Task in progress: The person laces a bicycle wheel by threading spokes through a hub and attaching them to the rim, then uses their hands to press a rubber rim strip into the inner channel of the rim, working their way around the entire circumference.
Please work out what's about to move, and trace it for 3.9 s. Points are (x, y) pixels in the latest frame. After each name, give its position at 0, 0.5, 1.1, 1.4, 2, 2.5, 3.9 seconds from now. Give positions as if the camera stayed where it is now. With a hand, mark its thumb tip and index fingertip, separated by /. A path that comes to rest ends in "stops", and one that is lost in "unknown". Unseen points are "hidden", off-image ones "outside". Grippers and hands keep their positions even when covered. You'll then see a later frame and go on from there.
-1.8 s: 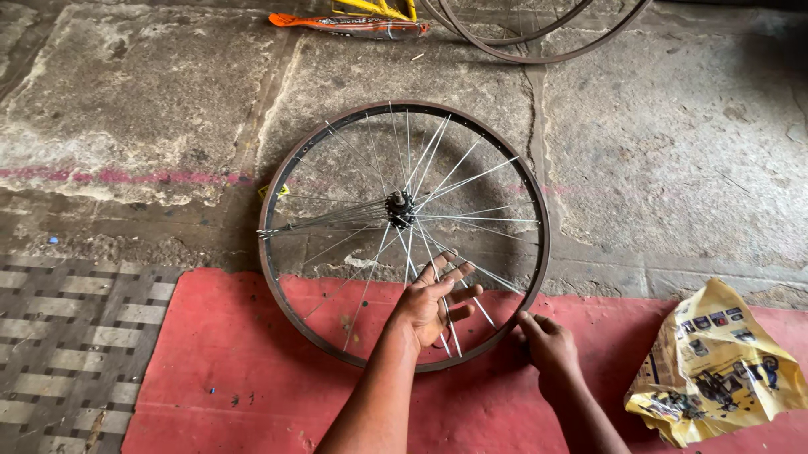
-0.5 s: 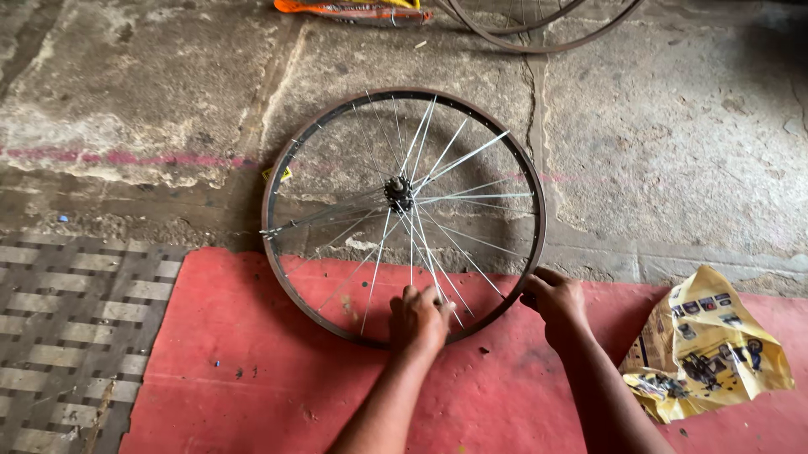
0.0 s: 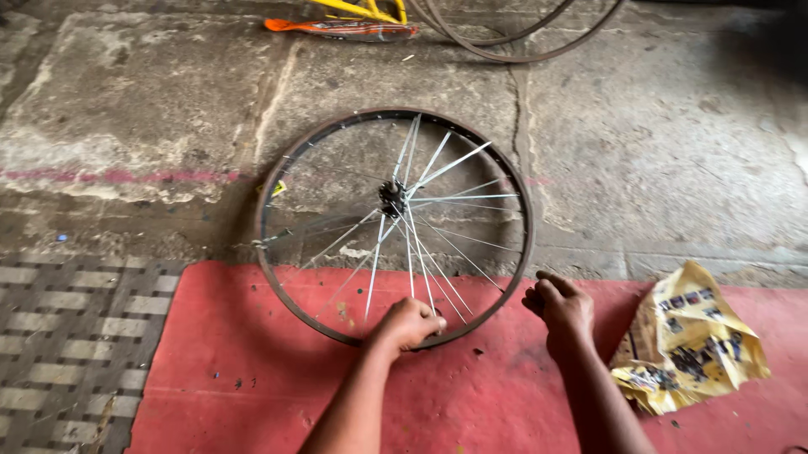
partly laced bicycle wheel with dark rim: (395, 224) (417, 214) (421, 194) (418, 194) (419, 199) (420, 202) (411, 220)
left hand: (442, 327)/(430, 335) (475, 298)/(469, 309) (483, 252)/(478, 273) (485, 251)/(480, 268) (488, 264)/(481, 275) (490, 269)/(483, 282) (471, 314)/(458, 326)
right hand: (539, 284)/(535, 276) (532, 304)/(528, 293) (492, 287)/(491, 276) (494, 284)/(490, 274) (494, 287)/(491, 279) (498, 292)/(494, 284) (496, 352)/(497, 349)

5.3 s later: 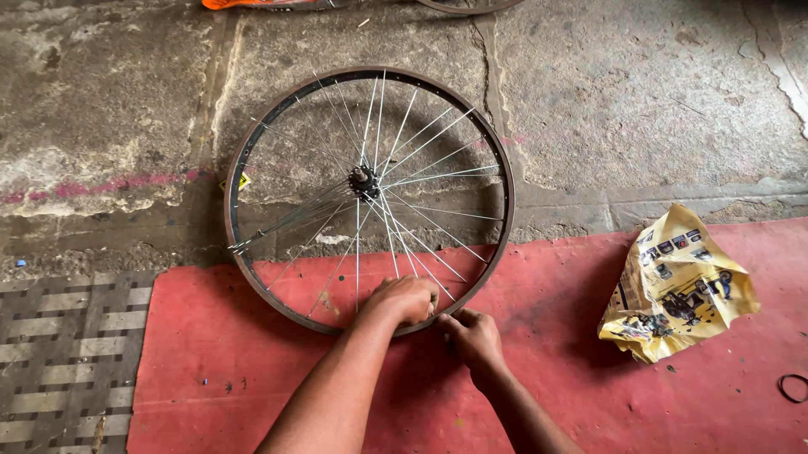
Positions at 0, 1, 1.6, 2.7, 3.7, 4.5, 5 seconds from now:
left hand: (418, 313)/(428, 308) (446, 278)/(436, 276) (469, 278)/(460, 278) (466, 269)/(465, 279) (454, 270)/(458, 268) (458, 274)/(461, 272) (452, 276)/(457, 275)
right hand: (444, 317)/(442, 326) (493, 300)/(489, 293) (479, 291)/(480, 286) (482, 290)/(480, 288) (472, 285)/(473, 284) stops

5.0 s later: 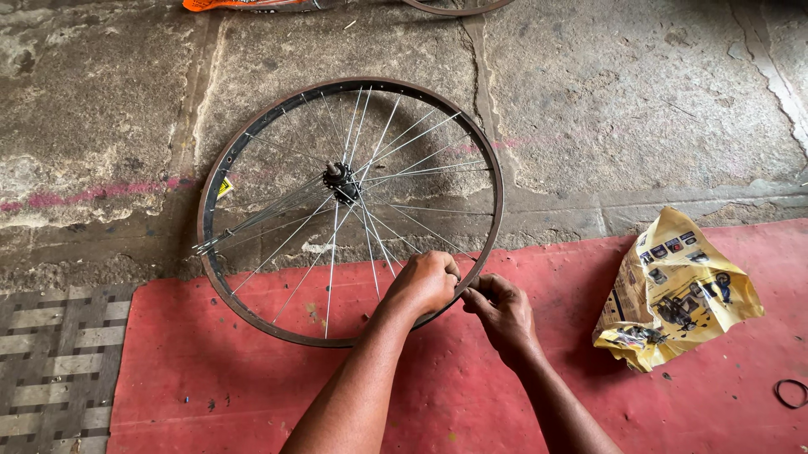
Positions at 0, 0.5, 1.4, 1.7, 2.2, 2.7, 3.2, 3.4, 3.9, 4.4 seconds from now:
left hand: (447, 279)/(453, 279) (449, 281)/(451, 280) (446, 283)/(453, 281) (447, 284)/(454, 281) (449, 283)/(452, 279) (454, 274)/(443, 286) (454, 269)/(443, 282) (456, 270)/(444, 278) (453, 271)/(441, 279) (402, 312)/(383, 311)
right hand: (464, 290)/(466, 292) (464, 291)/(466, 292) (460, 294)/(463, 293) (462, 293)/(467, 292) (461, 291)/(464, 289) (457, 296)/(461, 292) stops

